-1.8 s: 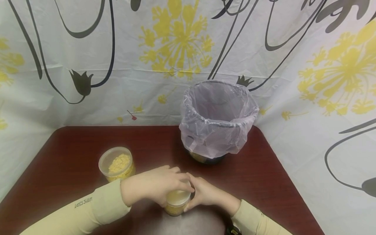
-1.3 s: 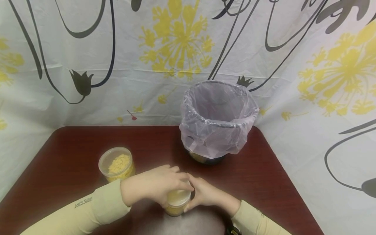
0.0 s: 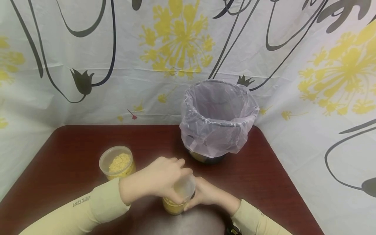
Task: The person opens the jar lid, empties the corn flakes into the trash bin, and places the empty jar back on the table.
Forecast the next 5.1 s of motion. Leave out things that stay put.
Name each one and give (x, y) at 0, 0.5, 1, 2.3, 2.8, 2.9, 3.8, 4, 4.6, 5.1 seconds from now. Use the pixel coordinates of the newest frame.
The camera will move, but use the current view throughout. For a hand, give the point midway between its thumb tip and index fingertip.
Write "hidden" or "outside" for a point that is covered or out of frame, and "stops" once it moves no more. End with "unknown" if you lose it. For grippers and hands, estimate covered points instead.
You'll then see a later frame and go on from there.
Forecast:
round translucent plastic lid: (182, 186) (179, 179) (175, 166) (165, 160) (163, 164) (162, 164) (161, 167) stops
small clear plastic jar: (176, 202) (176, 200) (176, 196) (176, 195) (176, 195) (176, 195) (176, 195) (176, 195) (176, 197) (181, 194)
left hand: (189, 187) (187, 180) (185, 167) (174, 162) (171, 166) (171, 167) (169, 170) stops

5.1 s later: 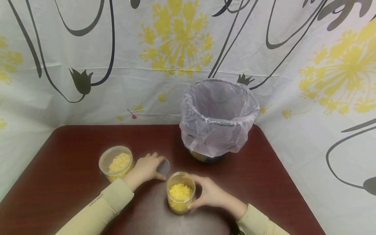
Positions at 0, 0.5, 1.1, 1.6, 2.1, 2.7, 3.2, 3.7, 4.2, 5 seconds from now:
small clear plastic jar: (181, 193) (188, 184) (198, 174) (208, 164) (219, 156) (233, 146) (240, 139) (244, 129) (248, 124) (251, 114)
left hand: (169, 170) (168, 159) (167, 132) (171, 120) (180, 112) (190, 108) (199, 110) (201, 112) stops
right hand: (188, 192) (195, 184) (205, 174) (215, 165) (226, 158) (240, 149) (247, 143) (252, 134) (255, 129) (258, 119)

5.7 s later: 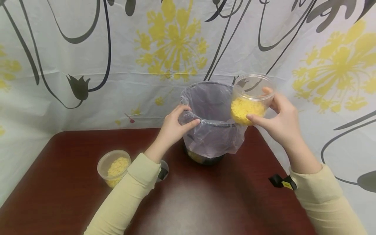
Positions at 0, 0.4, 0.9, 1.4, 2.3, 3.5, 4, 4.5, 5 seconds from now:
small clear plastic jar: (251, 100) (252, 92) (252, 85) (251, 77) (249, 72) (245, 75) stops
right hand: (259, 104) (260, 102) (260, 96) (258, 80) (257, 75) (253, 74) stops

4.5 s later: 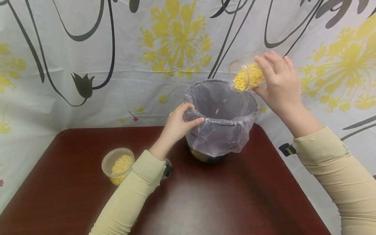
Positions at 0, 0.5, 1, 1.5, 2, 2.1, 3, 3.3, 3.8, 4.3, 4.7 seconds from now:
right hand: (259, 72) (260, 72) (261, 71) (264, 68) (263, 68) (262, 68) (260, 68) (259, 69) (256, 71) (253, 74) (252, 75)

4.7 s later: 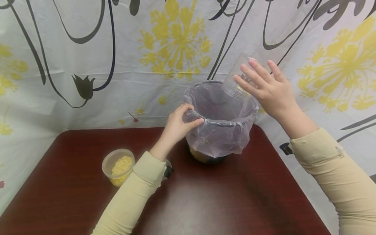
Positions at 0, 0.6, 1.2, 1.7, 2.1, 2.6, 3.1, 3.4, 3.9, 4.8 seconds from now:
small clear plastic jar: (244, 77) (245, 78) (247, 84) (250, 87) (246, 84) (248, 88) stops
right hand: (250, 76) (249, 79) (251, 84) (253, 86) stops

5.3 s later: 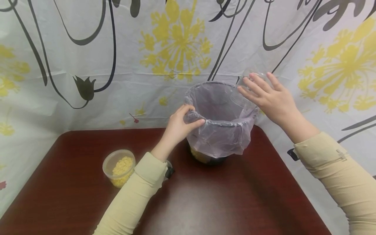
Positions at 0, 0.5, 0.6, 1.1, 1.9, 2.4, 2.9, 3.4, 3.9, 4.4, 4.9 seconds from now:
small clear plastic jar: (248, 89) (249, 87) (249, 86) (252, 84) (248, 86) (244, 86) (249, 87) (250, 87) (254, 87) (259, 88) (263, 85)
right hand: (252, 88) (253, 87) (253, 86) (255, 84) (252, 86) (248, 86) (253, 87) (254, 87) (262, 82) (267, 83) (274, 84)

